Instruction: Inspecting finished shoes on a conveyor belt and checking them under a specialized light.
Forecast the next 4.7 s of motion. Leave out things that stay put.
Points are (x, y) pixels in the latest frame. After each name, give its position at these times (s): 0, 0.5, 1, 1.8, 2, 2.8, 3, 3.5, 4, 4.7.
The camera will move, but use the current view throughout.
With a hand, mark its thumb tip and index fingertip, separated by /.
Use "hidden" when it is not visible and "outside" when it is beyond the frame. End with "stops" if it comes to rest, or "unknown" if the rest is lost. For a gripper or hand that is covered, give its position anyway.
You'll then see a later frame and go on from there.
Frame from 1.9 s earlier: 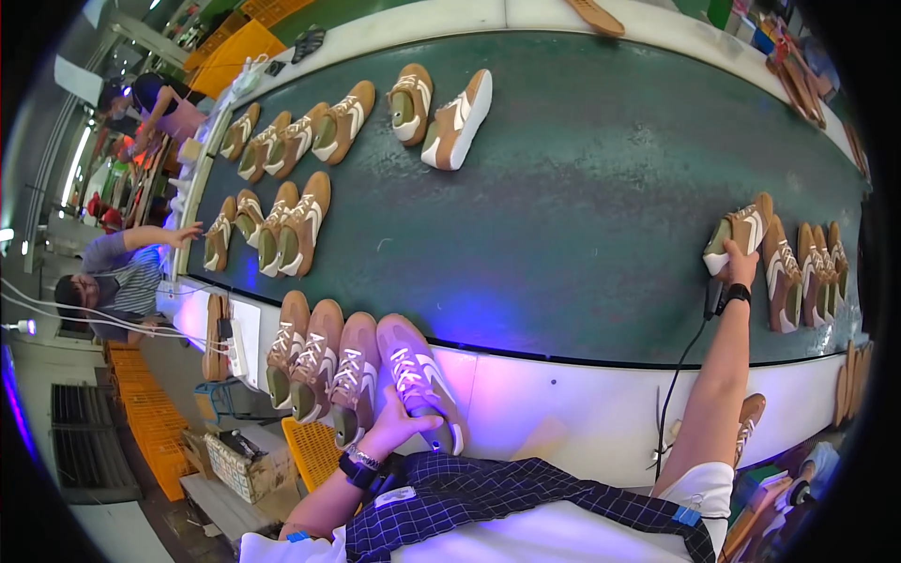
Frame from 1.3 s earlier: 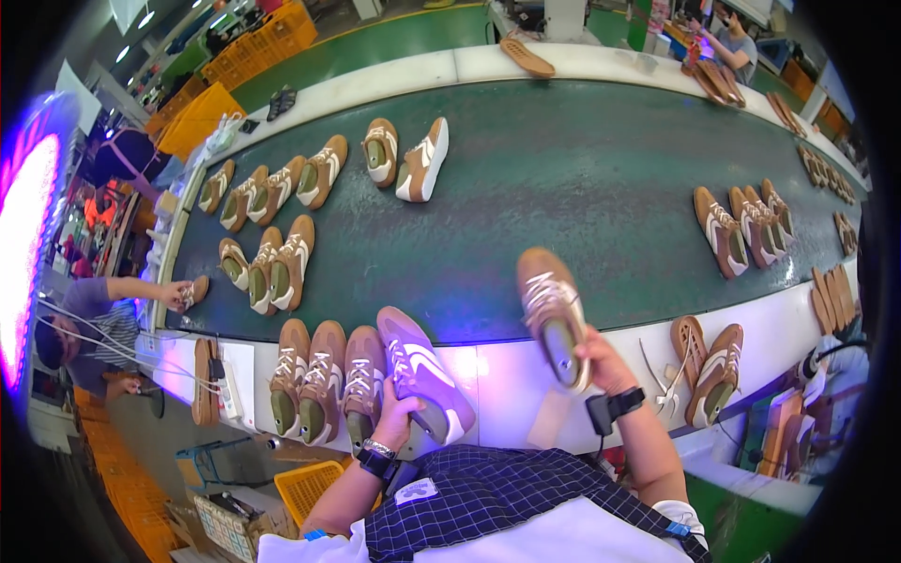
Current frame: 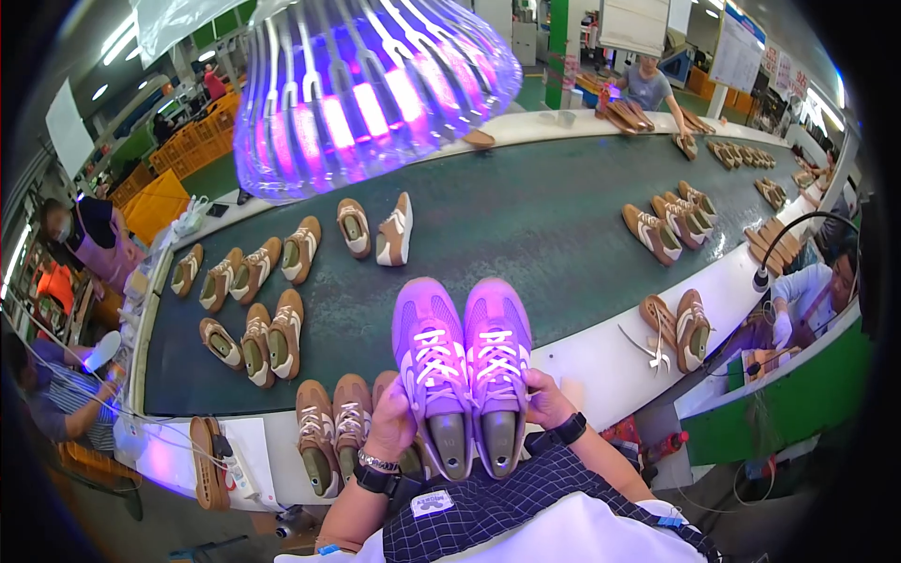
brown sneaker with white stripe: (432, 374) (401, 385) (400, 387) (411, 386) (412, 386) (401, 388) (406, 385) (409, 384) (409, 388) (319, 340)
brown sneaker with white stripe: (497, 373) (523, 358) (524, 358) (524, 361) (525, 362) (536, 361) (533, 361) (531, 363) (536, 363) (531, 375)
left hand: (405, 397)/(422, 361) (387, 392)/(399, 371) (387, 391)/(390, 379) (397, 389)/(400, 378) (396, 389)/(399, 379) (401, 389)/(398, 374) (402, 387)/(401, 374) (404, 386)/(403, 376) (408, 387)/(404, 373) (319, 368)/(312, 361)
right hand: (522, 373)/(486, 364) (541, 354)/(521, 339) (542, 345)/(531, 330) (541, 347)/(530, 338) (542, 348)/(529, 340) (548, 353)/(540, 339) (547, 350)/(534, 339) (545, 351)/(533, 341) (550, 353)/(539, 341) (559, 374)/(531, 380)

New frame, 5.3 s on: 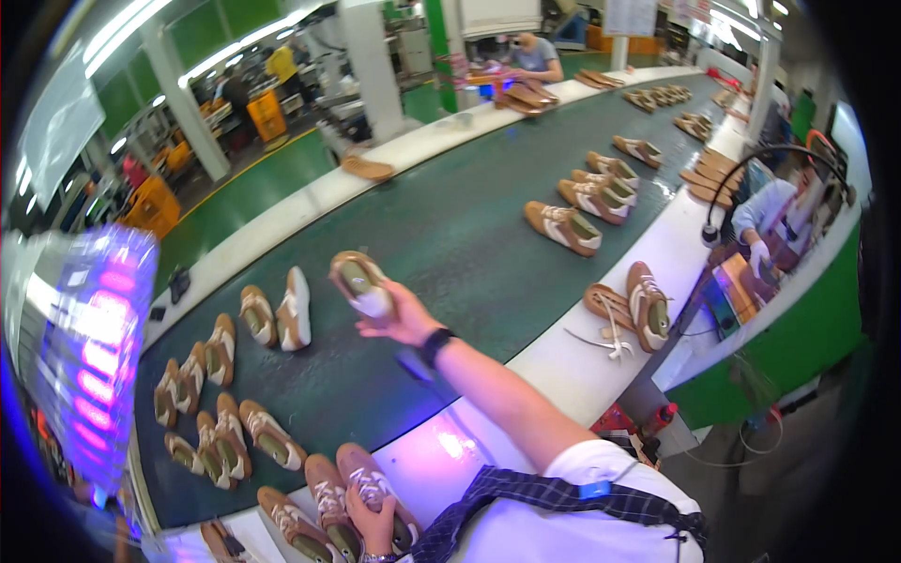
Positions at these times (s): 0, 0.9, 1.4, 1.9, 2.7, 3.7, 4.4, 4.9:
brown sneaker with white stripe: (362, 286) (326, 284) stops
brown sneaker with white stripe: (374, 493) (363, 486) (357, 482) (365, 492) (327, 521) stops
brown sneaker with white stripe: (563, 228) (551, 217) (549, 230) (435, 382) (382, 468) (382, 486) (381, 462) hidden
left hand: (390, 500)/(356, 486) (384, 510)/(340, 498) (373, 511)/(341, 504) (389, 501)/(353, 496) (317, 537)/(284, 534) (317, 538)/(291, 528) (385, 477)/(376, 467) (424, 462)/(414, 456)
right hand: (385, 284)/(366, 294) (568, 237)/(577, 227) (551, 259)/(567, 248) (485, 381)/(473, 374) (427, 493)/(437, 460) (395, 532)/(406, 504) (528, 294)/(538, 287) (589, 224)/(604, 213)

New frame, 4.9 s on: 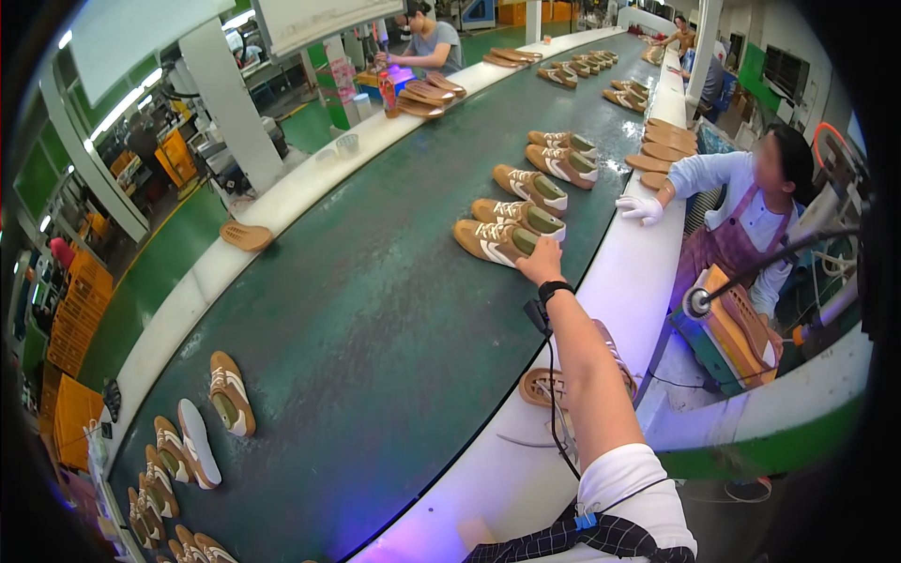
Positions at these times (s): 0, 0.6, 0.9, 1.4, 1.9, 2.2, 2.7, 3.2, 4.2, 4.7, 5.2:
brown sneaker with white stripe: (496, 243) (497, 251) (497, 273) (407, 434) outside outside outside outside outside outside outside
brown sneaker with white stripe: (520, 220) (520, 220) (520, 220) (520, 220) (520, 220) (520, 220) (520, 220) (520, 220) (455, 302) (453, 318) (421, 393)
left hand: outside outside/(366, 558) outside/(366, 554) outside outside outside outside outside unknown
right hand: (519, 262)/(538, 241) (513, 274)/(526, 248) (500, 296)/(525, 272) (431, 433)/(429, 430) outside outside outside outside (489, 313)/(512, 289) (470, 343)/(483, 308) (433, 399)/(428, 386)

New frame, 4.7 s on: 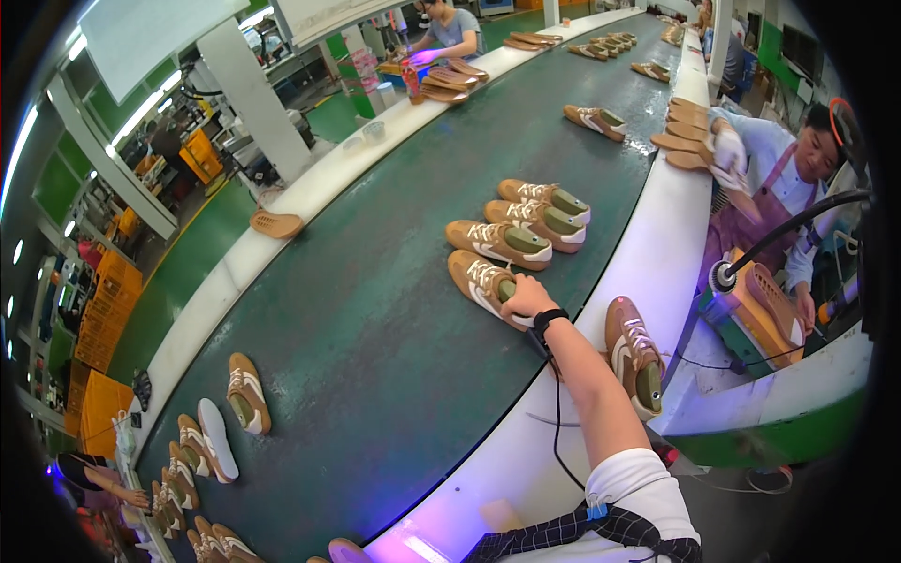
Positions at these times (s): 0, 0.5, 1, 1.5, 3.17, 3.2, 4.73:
brown sneaker with white stripe: (349, 552) outside outside outside outside stops
brown sneaker with white stripe: (491, 289) (466, 341) (421, 511) (417, 522) (415, 548) (416, 549) (375, 534)
brown sneaker with white stripe: (498, 243) (498, 243) (498, 243) (498, 243) (474, 258) (473, 257) outside
right hand: (507, 312)/(520, 279) (472, 365)/(467, 354) outside/(431, 534) outside/(410, 543) (505, 283)/(501, 244) (506, 282)/(501, 242) outside/(402, 542)

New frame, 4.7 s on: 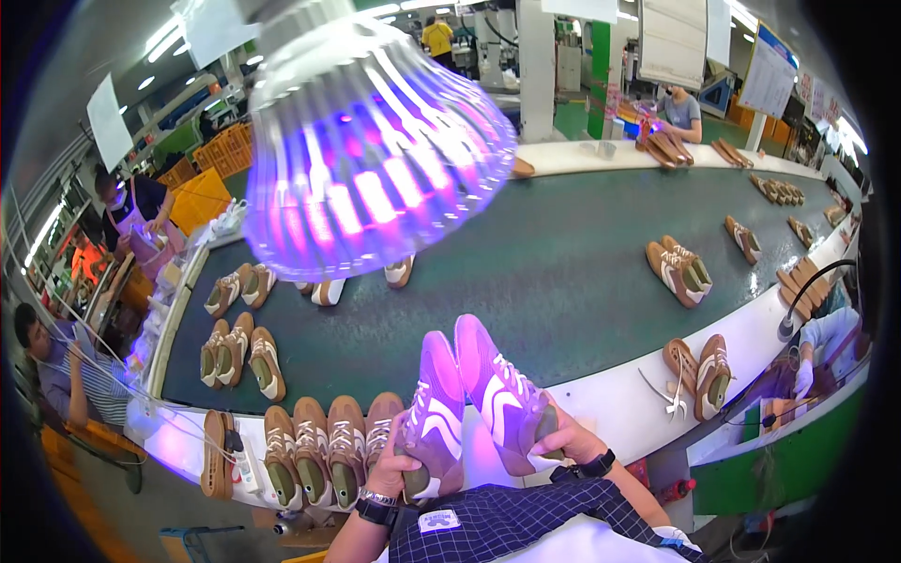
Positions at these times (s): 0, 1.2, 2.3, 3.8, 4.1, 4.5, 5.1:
brown sneaker with white stripe: (435, 415) (418, 416) (420, 409) (455, 434) (475, 441) (473, 437) (494, 421)
brown sneaker with white stripe: (503, 394) (517, 397) (537, 395) (532, 423) (575, 415) (630, 404) (636, 405)
left hand: (415, 464)/(412, 410) (401, 425)/(412, 400) (395, 415)/(401, 402) (428, 432)/(441, 414) (446, 435)/(463, 431) (438, 441)/(452, 439) (444, 444)/(433, 436)
right hand: (537, 448)/(522, 392) (541, 409)/(512, 384) (553, 392)/(540, 381) (549, 407)/(526, 403) (588, 402)/(566, 399) (642, 415)/(629, 416) (671, 301)/(682, 296)

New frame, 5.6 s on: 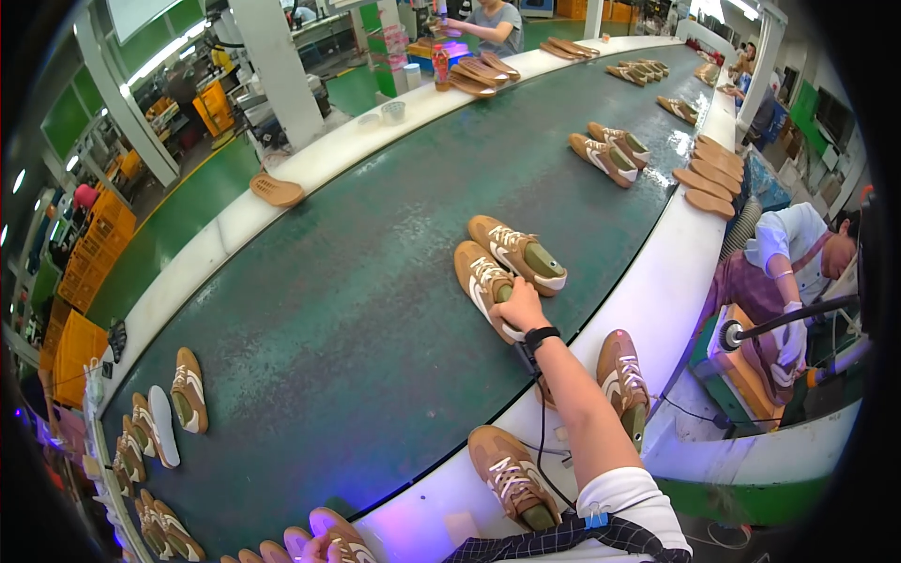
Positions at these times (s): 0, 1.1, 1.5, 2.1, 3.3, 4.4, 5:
brown sneaker with white stripe: (341, 538) (309, 554) stops
brown sneaker with white stripe: (487, 289) (340, 507) (346, 510) outside outside outside outside
brown sneaker with white stripe: (517, 253) (505, 255) (499, 277) (330, 525) outside outside outside
left hand: (333, 547)/(325, 537) (345, 512)/(341, 496) (319, 520)/(354, 499) outside/(321, 561) outside outside outside
right hand: (493, 312)/(514, 284) (525, 273)/(536, 247) (508, 298)/(517, 270) (442, 543)/(352, 491) outside (373, 554)/(364, 525) (385, 550)/(373, 528)

